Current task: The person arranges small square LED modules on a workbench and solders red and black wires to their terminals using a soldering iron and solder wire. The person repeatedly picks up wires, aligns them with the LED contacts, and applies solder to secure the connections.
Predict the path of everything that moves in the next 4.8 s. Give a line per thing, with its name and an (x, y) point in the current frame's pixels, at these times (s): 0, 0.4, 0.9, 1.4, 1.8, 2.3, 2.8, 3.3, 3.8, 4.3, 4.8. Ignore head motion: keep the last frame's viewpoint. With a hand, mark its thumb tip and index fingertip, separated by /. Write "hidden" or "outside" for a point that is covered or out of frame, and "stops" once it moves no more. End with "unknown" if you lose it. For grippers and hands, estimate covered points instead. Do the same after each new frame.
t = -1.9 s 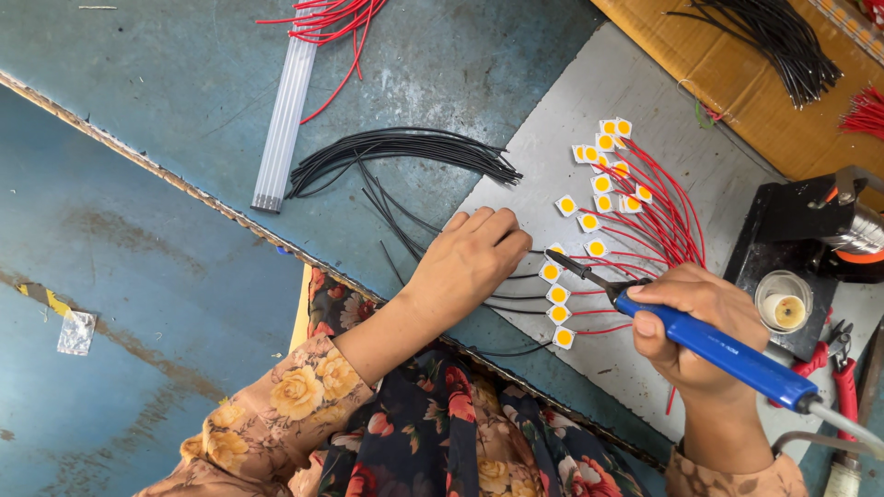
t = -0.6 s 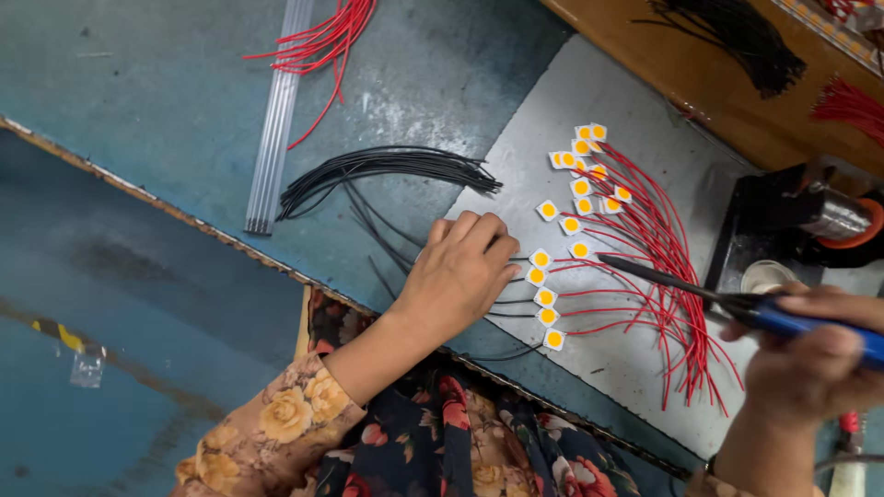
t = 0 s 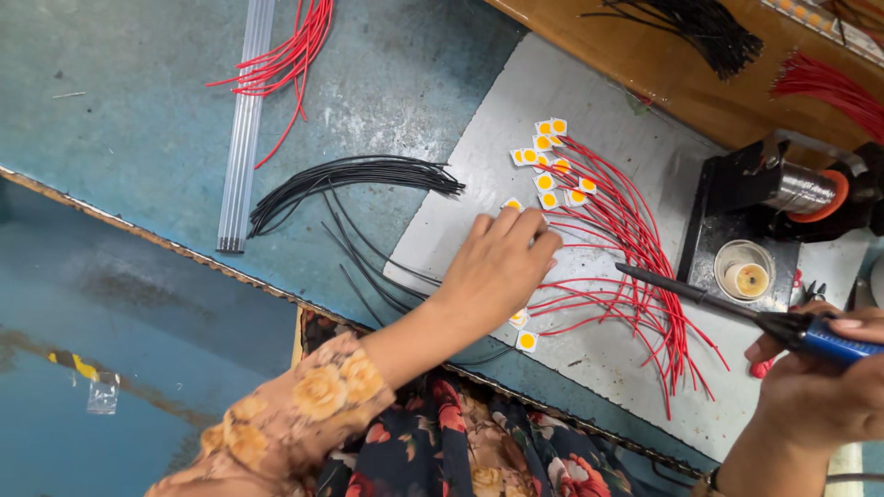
blue soldering iron: (794, 329) (793, 330) (774, 319) (757, 325) (676, 322) (624, 313) (614, 312) (613, 310) (600, 310) (594, 313) (592, 313)
square LED module with red lead: (511, 267) (513, 275) (516, 285) stops
square LED module with red lead: (550, 262) (528, 263) (504, 264) stops
square LED module with red lead: (527, 222) (526, 222) (495, 248) stops
black wire: hidden hidden hidden (386, 215) (380, 247) (371, 251) stops
left hand: (549, 268)/(548, 250) (525, 264)/(524, 249) (430, 191)/(427, 177) (469, 233)/(468, 223) (478, 268)/(474, 258) (476, 273)/(471, 264) stops
right hand: outside/(830, 348) (876, 354)/(817, 344) (842, 339)/(806, 326) (842, 338)/(792, 325) (698, 340)/(713, 294) (588, 305)/(606, 286) (575, 305)/(596, 284) (573, 306)/(595, 285) (558, 305)/(582, 289) (549, 307)/(574, 290) (548, 306)/(572, 289)

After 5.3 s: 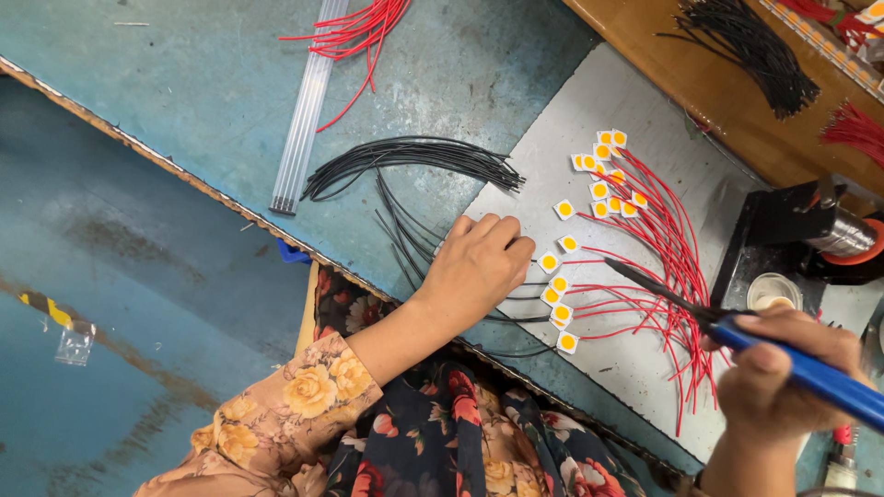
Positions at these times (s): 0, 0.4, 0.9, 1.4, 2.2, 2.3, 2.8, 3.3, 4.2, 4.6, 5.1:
blue soldering iron: (746, 340) (792, 378) (806, 386) (808, 358) (765, 343) (752, 341) (688, 284) (677, 282) (669, 285) (682, 291) (671, 287)
square LED module with red lead: (548, 261) (547, 266) (553, 272) (559, 278) stops
black wire: (431, 233) (429, 242) (464, 260) (464, 260) (464, 260) (464, 260) hidden hidden hidden hidden hidden
left hand: (524, 263)/(520, 257) (541, 270)/(536, 255) (581, 249)/(584, 239) (488, 164)/(493, 154) (525, 238)/(530, 225) (521, 239)/(526, 227) (517, 246)/(520, 237) (513, 246)/(517, 239) (513, 246)/(516, 241) (515, 247)/(518, 240) (498, 247)/(518, 239)
right hand: (768, 351)/(777, 323) (861, 429)/(813, 397) (875, 452)/(821, 405) outside/(832, 379) (822, 367)/(798, 331) (794, 349)/(780, 318) (660, 271)/(659, 261) (643, 269)/(649, 258) (632, 271)/(643, 262) (654, 279)/(662, 269) (634, 272)/(644, 263)

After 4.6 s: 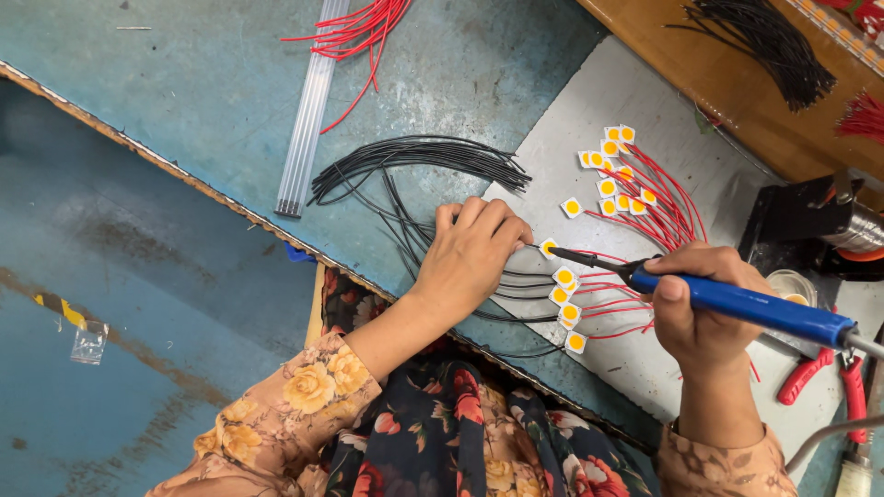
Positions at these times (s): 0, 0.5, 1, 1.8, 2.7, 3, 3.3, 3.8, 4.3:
blue soldering iron: (691, 290) (679, 286) (666, 282) (658, 289) (667, 299) (724, 315) (760, 332) (807, 357) (818, 369)
square LED module with red lead: (572, 207) (572, 207) (572, 207) (572, 207) (572, 207) (572, 207) (572, 207) (572, 207) (567, 235)
black wire: (417, 225) (418, 224) (416, 225) (417, 228) (418, 228) (421, 228) (425, 229) (459, 242) (476, 244)
left hand: (519, 245)/(523, 238) (502, 246)/(523, 237) (505, 245)/(522, 236) (513, 243)/(520, 236) (514, 242)/(518, 233) (515, 242)/(518, 233) (516, 242)/(523, 232) (562, 261)/(570, 246) (570, 242)/(574, 220)
right hand: (661, 277)/(669, 267) (640, 270)/(651, 261) (629, 268)/(645, 259) (613, 275)/(632, 265) (618, 281)/(639, 270) (732, 315)/(742, 292) (800, 343)/(805, 317) (872, 396)/(825, 362) outside/(847, 385)

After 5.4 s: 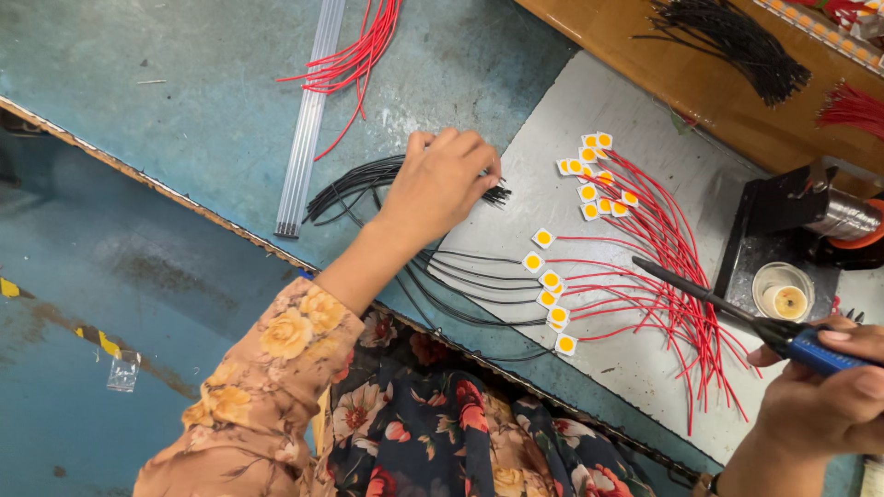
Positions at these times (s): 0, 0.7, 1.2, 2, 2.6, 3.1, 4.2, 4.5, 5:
blue soldering iron: (790, 341) (693, 286) (671, 287) (652, 284) (636, 294) (643, 295) (684, 306) (714, 315) (765, 351)
black wire: (486, 173) (413, 218) (414, 213) (413, 217) (406, 224) stops
left hand: (493, 180)/(489, 173) (513, 246)/(518, 231) (509, 252)/(514, 234) (508, 250)/(512, 240) (506, 247)/(521, 228) (505, 245)/(520, 226) (504, 240)/(517, 225) (497, 240)/(513, 221) (518, 246)/(544, 225)
right hand: (870, 385)/(822, 350) (674, 279)/(688, 259) (632, 274)/(648, 263) (610, 272)/(625, 263) (587, 278)/(610, 269) (592, 278)/(617, 266) (670, 313)/(685, 279) (724, 334)/(733, 302) (793, 360)/(768, 344)

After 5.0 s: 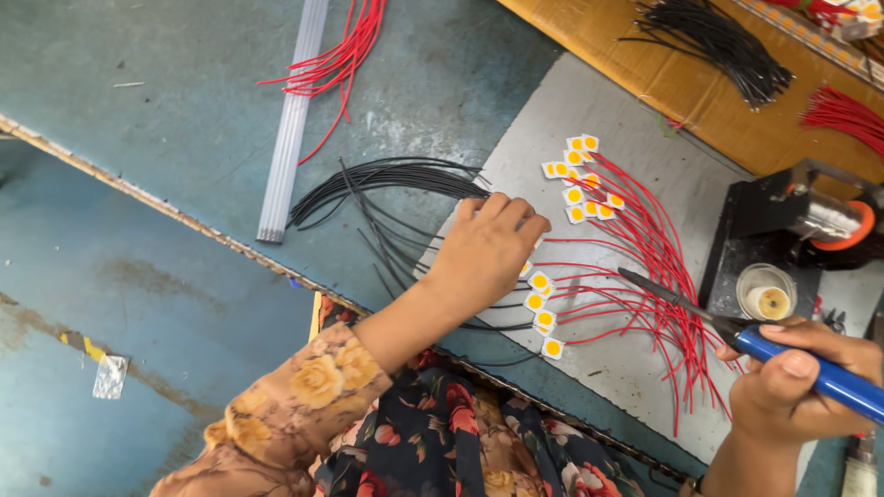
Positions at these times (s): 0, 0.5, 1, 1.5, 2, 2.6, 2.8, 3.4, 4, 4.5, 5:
blue soldering iron: (767, 349) (790, 363) (813, 364) (799, 357) (802, 359) (801, 358) (800, 359) (802, 356) (791, 345) (795, 350) (797, 353)
square LED module with red lead: (537, 242) (535, 248) (532, 255) (529, 263) stops
black wire: (403, 225) (443, 250) stops
left hand: (517, 248)/(542, 227) (576, 221)/(591, 211) (545, 230)/(551, 218) (534, 207)/(550, 205) (545, 237)/(551, 227) (556, 218)/(555, 214) (560, 204)/(556, 197) (538, 221)/(544, 211) (462, 193)/(461, 180) (473, 175)/(466, 170) (469, 173)/(465, 167)
right hand: (795, 357)/(769, 342) (834, 376)/(804, 353) (877, 388)/(827, 370) (865, 380)/(816, 366) (868, 386)/(825, 365) (866, 382)/(818, 368) (862, 385)/(815, 366) (864, 383)/(817, 367) (855, 373)/(812, 362) (864, 376)/(818, 361) (867, 378)/(819, 363)

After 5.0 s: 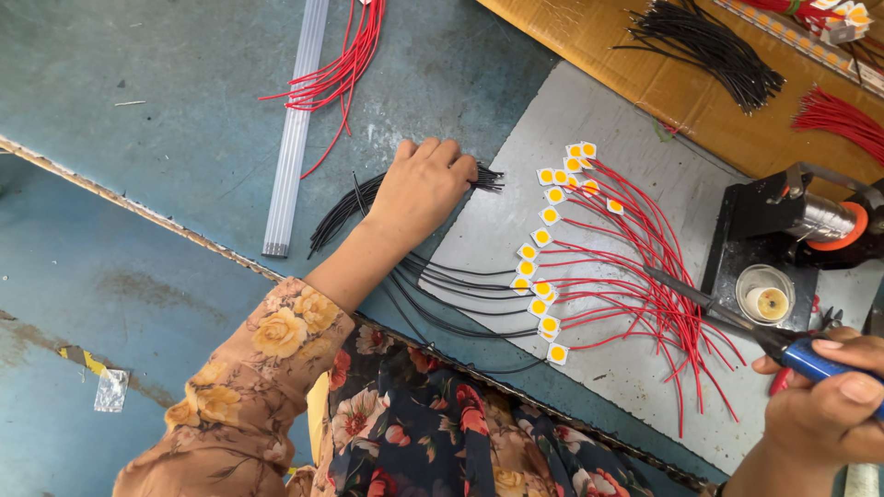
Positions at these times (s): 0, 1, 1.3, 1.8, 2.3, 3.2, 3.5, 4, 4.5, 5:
blue soldering iron: (794, 353) (781, 345) (769, 341) (697, 317) (661, 312) (641, 314) (637, 312) (636, 319) (624, 317) (624, 318)
black wire: hidden (417, 228) (420, 229) (406, 261) (405, 263) stops
left hand: (467, 181)/(462, 176) (493, 256)/(502, 241) (507, 260)/(516, 246) (507, 280)/(507, 269) (507, 281)/(506, 272) (505, 282)/(503, 274) (505, 282)/(503, 274) (503, 283)/(500, 276) stops
right hand: (863, 377)/(817, 363) (844, 372)/(804, 357) (831, 372)/(791, 344) (710, 335)/(712, 295) (645, 310)/(647, 286) (605, 309)/(617, 288) (601, 311)/(613, 290) (595, 316)/(610, 291) (580, 307)/(596, 294) (581, 309)/(596, 292)

